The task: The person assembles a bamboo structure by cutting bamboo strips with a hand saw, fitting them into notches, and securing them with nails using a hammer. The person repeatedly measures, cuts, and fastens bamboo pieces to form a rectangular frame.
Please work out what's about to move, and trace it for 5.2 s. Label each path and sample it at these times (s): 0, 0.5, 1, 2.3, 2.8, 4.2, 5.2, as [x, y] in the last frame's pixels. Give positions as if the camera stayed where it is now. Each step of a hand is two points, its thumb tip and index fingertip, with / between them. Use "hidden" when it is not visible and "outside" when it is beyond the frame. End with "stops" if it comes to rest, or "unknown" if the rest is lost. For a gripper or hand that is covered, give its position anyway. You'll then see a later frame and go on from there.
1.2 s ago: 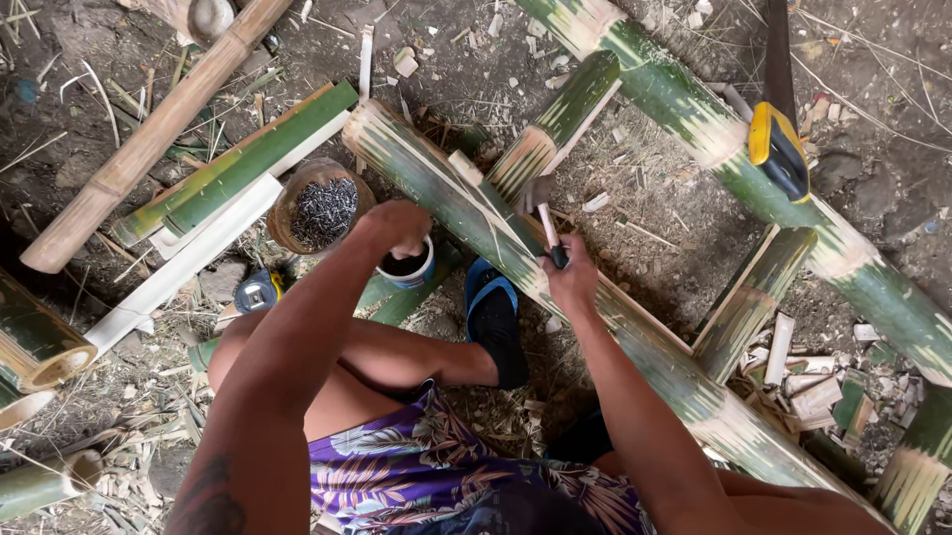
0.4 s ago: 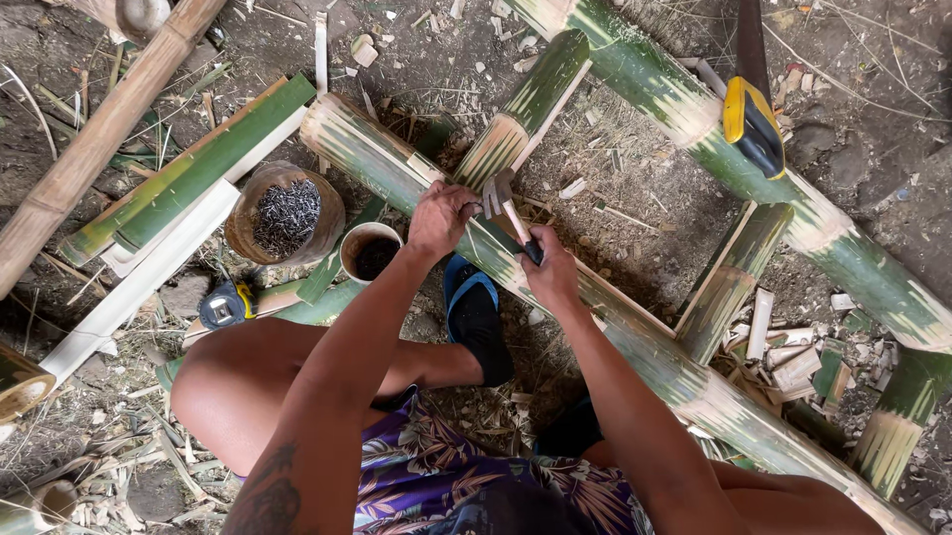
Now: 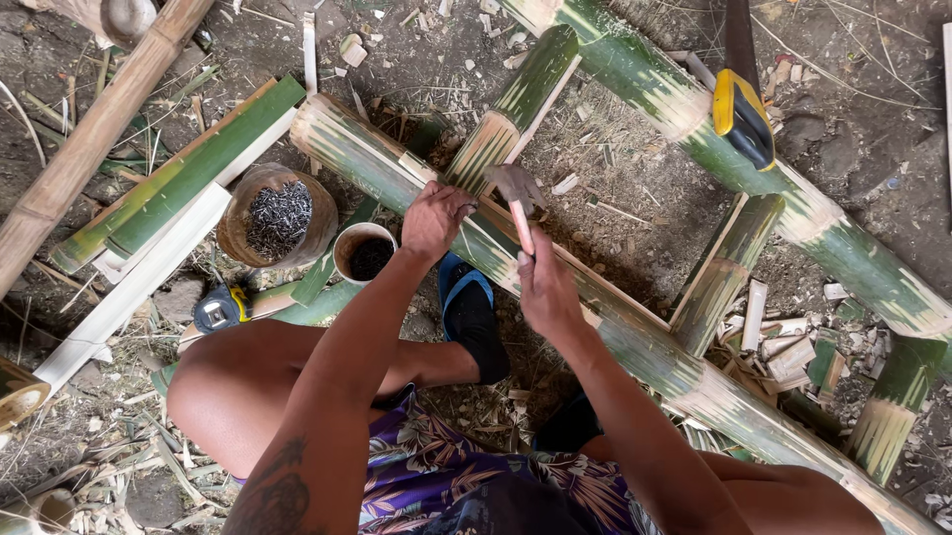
claw hammer: [522, 227] [508, 234] [543, 253] [529, 242] [543, 239] [564, 260] [555, 265]
left hand: [471, 208]/[470, 203] [472, 210]/[471, 202] [444, 191]/[448, 187] [490, 219]/[493, 222] [492, 217]/[496, 216] [442, 222]/[446, 225] [476, 245]/[478, 243]
right hand: [523, 254]/[525, 234] [512, 263]/[515, 253] [539, 278]/[551, 269] [531, 270]/[539, 270] [548, 271]/[552, 239] [553, 277]/[561, 279] [539, 282]/[544, 269]

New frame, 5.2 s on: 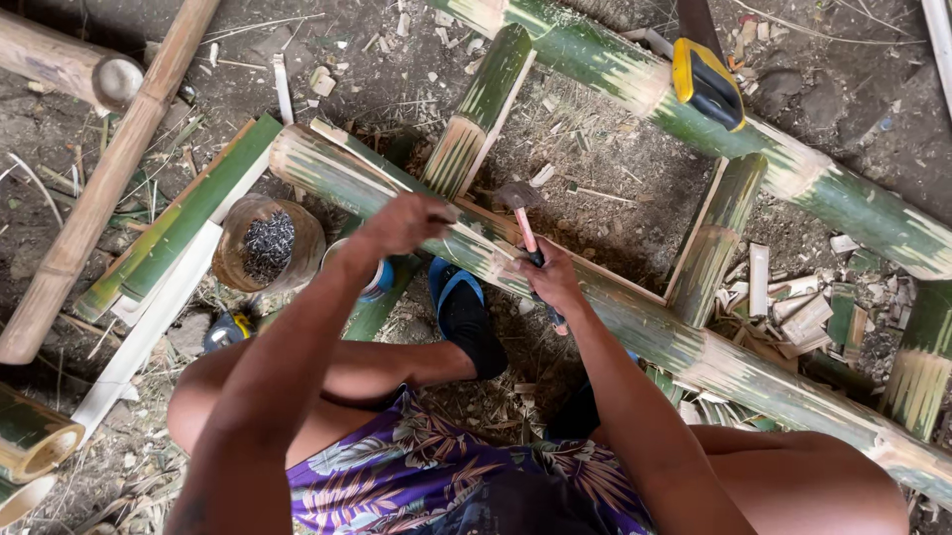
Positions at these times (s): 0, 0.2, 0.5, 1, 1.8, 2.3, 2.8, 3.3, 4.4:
claw hammer: [530, 242] [533, 244] [538, 246] [547, 267] [555, 272] [633, 234] [732, 163] [712, 233] [633, 233]
thin bamboo strip: [396, 178] [396, 178] [396, 178] [396, 178] [396, 178] [461, 170] [590, 114] [604, 151] [599, 161]
hand saw with yellow and black handle: [701, 49] [701, 49] [701, 49] [701, 49] [701, 49] [701, 49] [749, 76] [738, 93] [738, 93]
left hand: [443, 234]/[447, 232] [505, 236]/[511, 231] [506, 238]/[509, 237] [506, 245]/[508, 240] [504, 249]/[509, 245] [527, 209]/[544, 199] [593, 37]/[586, 35] [545, 115]/[536, 121] [543, 120]/[536, 128]
right hand: [516, 261]/[520, 248] [517, 262]/[523, 251] [531, 260]/[537, 254] [554, 295]/[558, 283] [551, 305]/[558, 287] [619, 245]/[624, 238] [719, 159]/[717, 156] [696, 230]/[693, 233] [621, 230]/[620, 234]

